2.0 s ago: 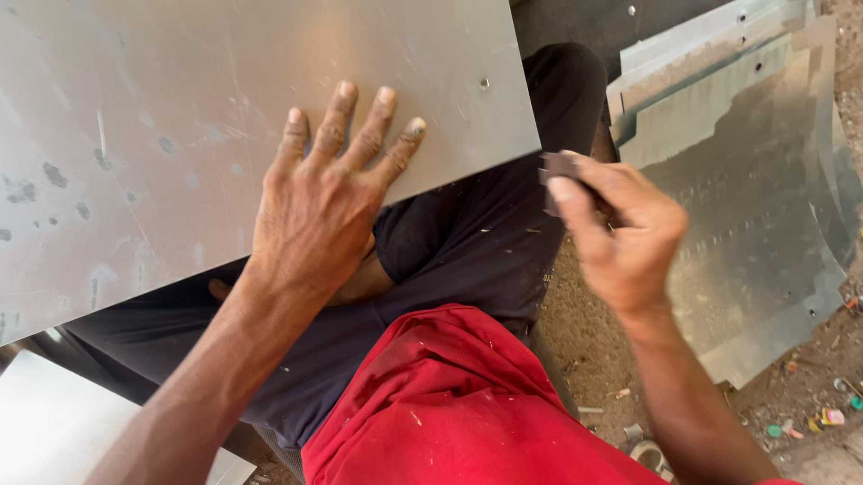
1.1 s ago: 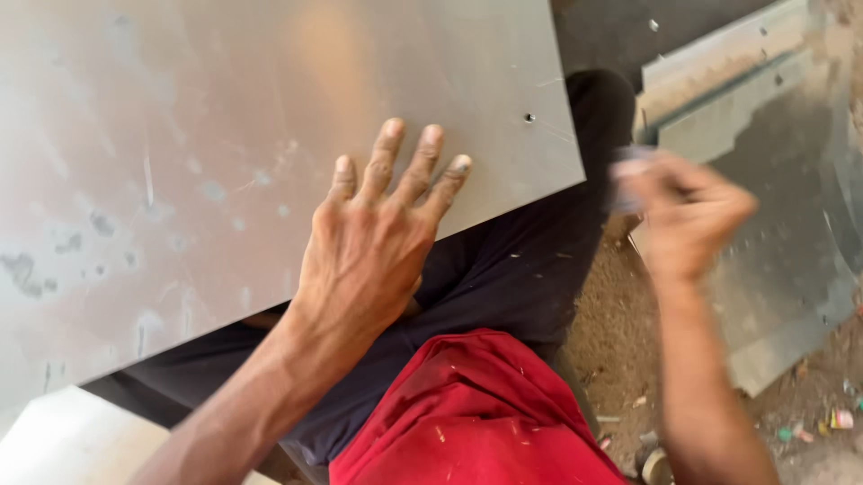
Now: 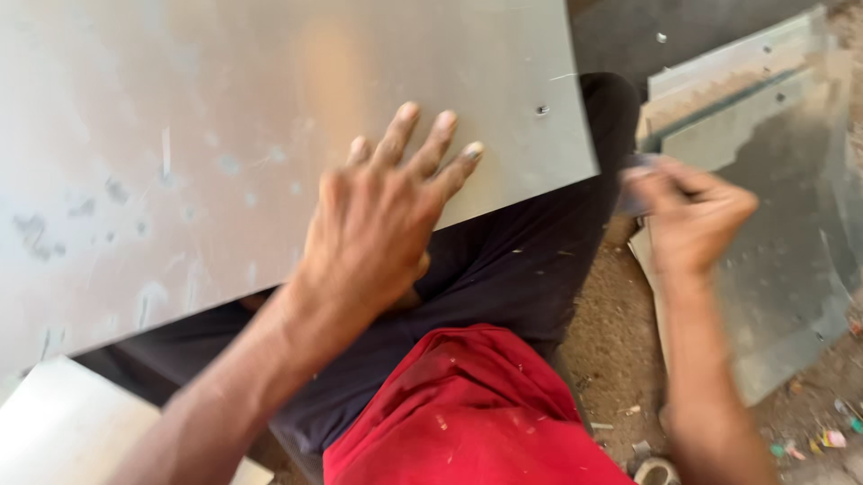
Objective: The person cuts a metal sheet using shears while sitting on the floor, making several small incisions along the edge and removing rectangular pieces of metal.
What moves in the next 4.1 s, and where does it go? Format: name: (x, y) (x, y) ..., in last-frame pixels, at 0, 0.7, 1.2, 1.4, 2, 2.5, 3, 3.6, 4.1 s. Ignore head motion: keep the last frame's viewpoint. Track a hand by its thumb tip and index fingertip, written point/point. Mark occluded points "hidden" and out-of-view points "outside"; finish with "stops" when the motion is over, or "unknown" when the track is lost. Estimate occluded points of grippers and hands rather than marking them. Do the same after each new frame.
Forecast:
large silver metal sheet: (276, 148) (274, 150) (216, 286) (212, 309) (225, 312) (225, 323) (244, 287) (274, 196) (282, 193)
metal shears with teal handles: hidden hidden (525, 270) (599, 288) (497, 316) (476, 328) (503, 304) (495, 296) (489, 292)
small dark notched metal template: (636, 186) (563, 250) (525, 283) stops
left hand: (409, 234)/(474, 145) (416, 155)/(400, 131) (173, 377)/(161, 365) (307, 391)/(297, 361) (346, 382)/(354, 365) (347, 393)/(356, 378) (318, 376)/(315, 352) (428, 238)/(437, 229) (421, 237)/(427, 231)
right hand: (598, 177)/(599, 169) (358, 216)/(358, 200) (574, 301)/(574, 271) (600, 330)/(576, 317) (562, 368)/(538, 339) (531, 373)/(497, 348) (563, 345)/(555, 332) (496, 390)/(463, 339) (483, 360)/(471, 346)

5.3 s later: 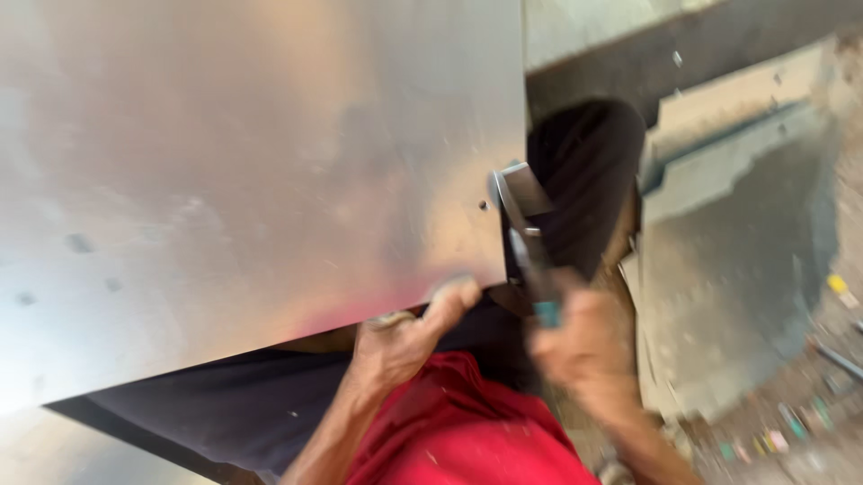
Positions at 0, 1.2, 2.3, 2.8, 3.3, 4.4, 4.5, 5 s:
large silver metal sheet: (256, 168) (363, 134) (261, 200) (235, 272) (243, 268) (255, 198) (275, 185) (287, 185)
metal shears with teal handles: (530, 256) (562, 294) (583, 341) (534, 272) (534, 278) (538, 292) (521, 283) (519, 284)
left hand: (467, 294)/(467, 287) (574, 222)/(568, 204) (408, 296)/(401, 278) (406, 334)/(384, 309) (414, 341)/(388, 319) (449, 249)/(451, 235) (472, 237)/(471, 223) (470, 235)/(466, 220)
right hand: (543, 329)/(548, 302) (526, 377)/(503, 349) (631, 404)/(592, 367) (623, 311)/(576, 280) (607, 301)/(603, 292) (545, 389)/(514, 352) (524, 382)/(500, 355) (519, 369)/(510, 353)

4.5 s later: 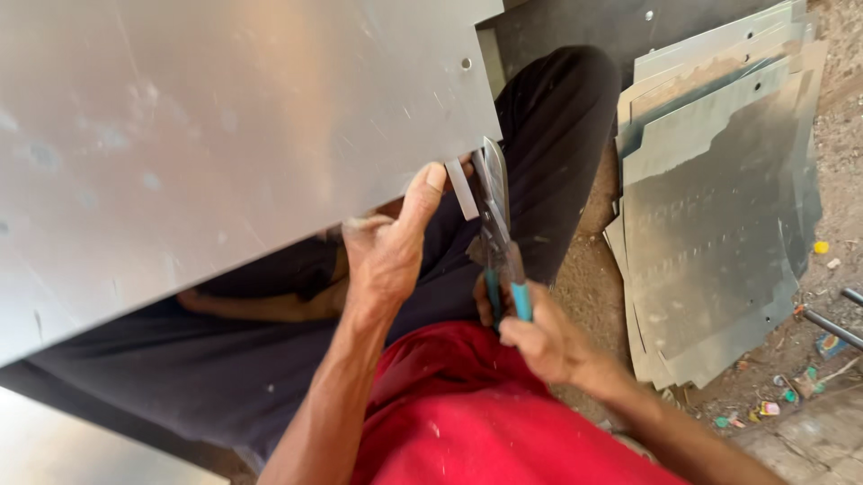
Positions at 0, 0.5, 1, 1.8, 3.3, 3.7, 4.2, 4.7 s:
large silver metal sheet: (229, 135) (246, 140) (230, 141) (226, 142) (242, 119) (212, 118) (225, 98) (217, 100)
metal shears with teal handles: (499, 236) (497, 238) (531, 256) (481, 245) (478, 216) (522, 214) (579, 200) (573, 191)
left hand: (439, 180)/(438, 169) (439, 182)/(436, 170) (406, 191)/(399, 174) (424, 169)/(424, 158) (450, 149)/(445, 133) (484, 124)/(483, 129) (483, 140)/(475, 125) (529, 93)/(522, 135)
right hand: (509, 333)/(484, 311) (504, 320)/(494, 308) (551, 340)/(523, 300) (480, 356)/(465, 324) (456, 310)/(450, 295) (542, 269)/(548, 234) (568, 290)/(549, 283) (568, 282)/(548, 273)

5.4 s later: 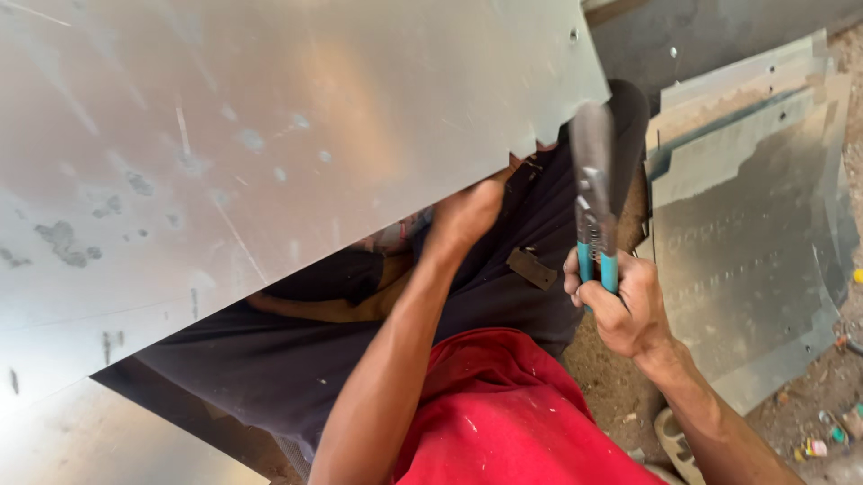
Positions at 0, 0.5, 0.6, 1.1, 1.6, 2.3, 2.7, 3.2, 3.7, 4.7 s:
large silver metal sheet: (263, 141) (220, 160) (223, 168) (248, 209) (256, 201) (256, 190) (223, 217) (195, 261) (121, 361) (141, 372)
metal shears with teal handles: (595, 209) (603, 217) (587, 219) (447, 262) (468, 237) (467, 230) (519, 228) (480, 191) (445, 240) (339, 365)
left hand: (515, 161)/(514, 147) (369, 254)/(351, 223) (250, 278)/(260, 270) (344, 241)/(353, 227) (342, 242)/(345, 228) (437, 174)/(438, 160) (463, 155)/(459, 163) outside (207, 357)/(207, 347) (238, 399)/(247, 375)
right hand: (588, 286)/(570, 275) (586, 284)/(572, 273) (578, 287)/(563, 281) (531, 313)/(502, 293) (557, 268)/(549, 258) (475, 312)/(478, 300) (554, 282)/(546, 276) (531, 220)/(542, 223) (522, 264)/(511, 257) (472, 341)/(461, 325)

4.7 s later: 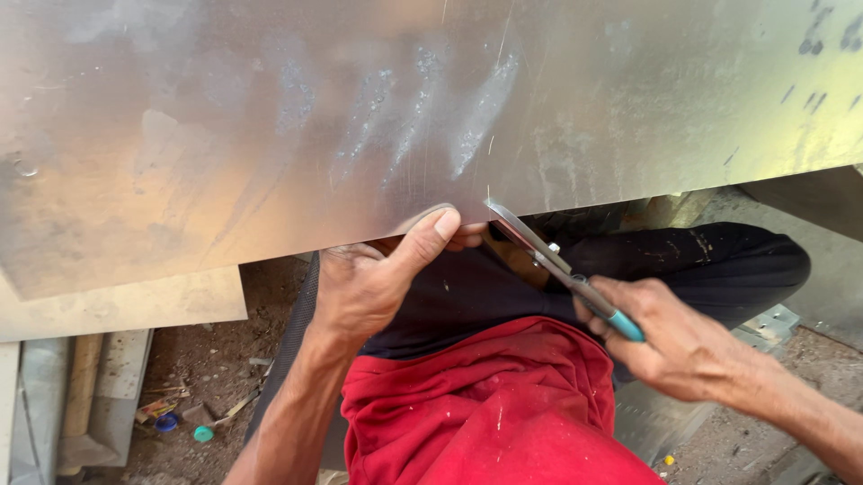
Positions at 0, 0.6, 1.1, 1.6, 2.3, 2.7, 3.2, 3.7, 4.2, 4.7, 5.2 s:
large silver metal sheet: (378, 115) (434, 141) (430, 135) (447, 96) (609, 88) (600, 85) (618, 89) (601, 82) (662, 122) (724, 143) (749, 148)
metal shears with teal handles: (562, 272) (628, 305) (684, 277) (638, 354) (638, 354) (638, 354) (638, 354) (638, 354) (568, 345) (599, 384) (715, 362)
small dark notched metal template: (647, 316) (647, 316) (647, 316) (647, 316) (775, 237) (719, 261) (710, 316) (678, 272) (612, 308) stops
left hand: (444, 221)/(451, 207) (603, 239)/(605, 228) (632, 208)/(635, 199) (395, 244)/(393, 208) (628, 239)/(611, 260) (642, 241)/(629, 242) (651, 251)/(632, 247) (632, 254)/(621, 250) (625, 245)/(616, 239) (764, 303)/(743, 295) (771, 303)/(759, 293)
right hand: (609, 338)/(596, 317) (575, 392)/(563, 361) (664, 342)/(677, 332) (639, 336)/(668, 330) (776, 244)/(795, 236) (752, 250)/(756, 243) (757, 331)/(754, 307) (725, 298)/(717, 283) (579, 430)/(603, 396) (590, 432)/(587, 413) (667, 424)/(644, 388)

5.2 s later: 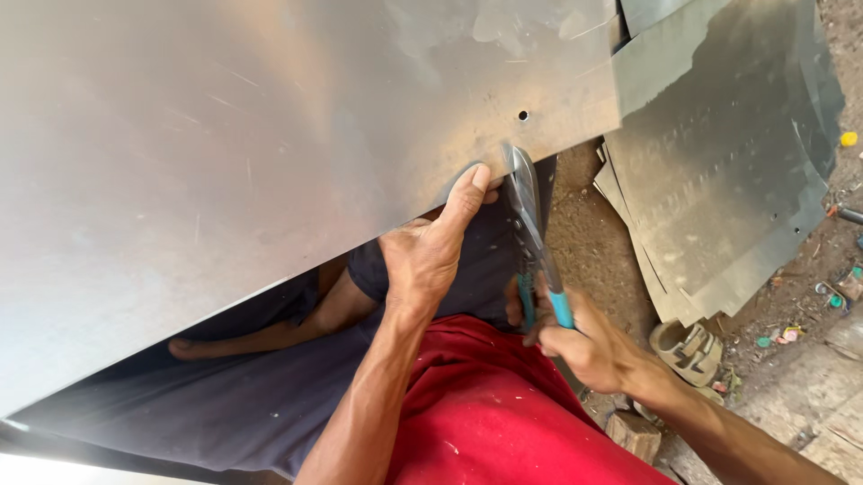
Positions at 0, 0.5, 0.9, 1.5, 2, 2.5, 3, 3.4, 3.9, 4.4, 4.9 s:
large silver metal sheet: (256, 141) (248, 158) (137, 264) (132, 283) (129, 284) (125, 277) (118, 290) (135, 258) (65, 356) (64, 381) (163, 240)
metal shears with teal handles: (534, 242) (525, 239) (496, 323) (353, 379) (339, 372) (332, 374) (404, 351) (437, 299) (295, 399) (280, 395) (497, 265)
rectangular metal offcut: hidden hidden hidden hidden (260, 377) (289, 378) (234, 424) hidden hidden hidden hidden
left hand: (481, 178)/(479, 166) (468, 178)/(465, 167) (230, 340)/(229, 326) (259, 396)/(269, 389) (279, 391)/(286, 393) (305, 394)/(313, 395) (240, 403)/(201, 408) (288, 369)/(310, 361) (182, 476)/(167, 442) outside/(161, 462) (375, 271)/(374, 263)
right hand: (546, 342)/(520, 314) (535, 321)/(527, 319) (537, 351)/(531, 333) (458, 389)/(426, 349) (445, 367)/(435, 346) (434, 361)/(437, 343) (483, 340)/(481, 325) (511, 291)/(505, 284) (420, 349)/(389, 333) (384, 335)/(381, 315) (542, 346)/(510, 318)

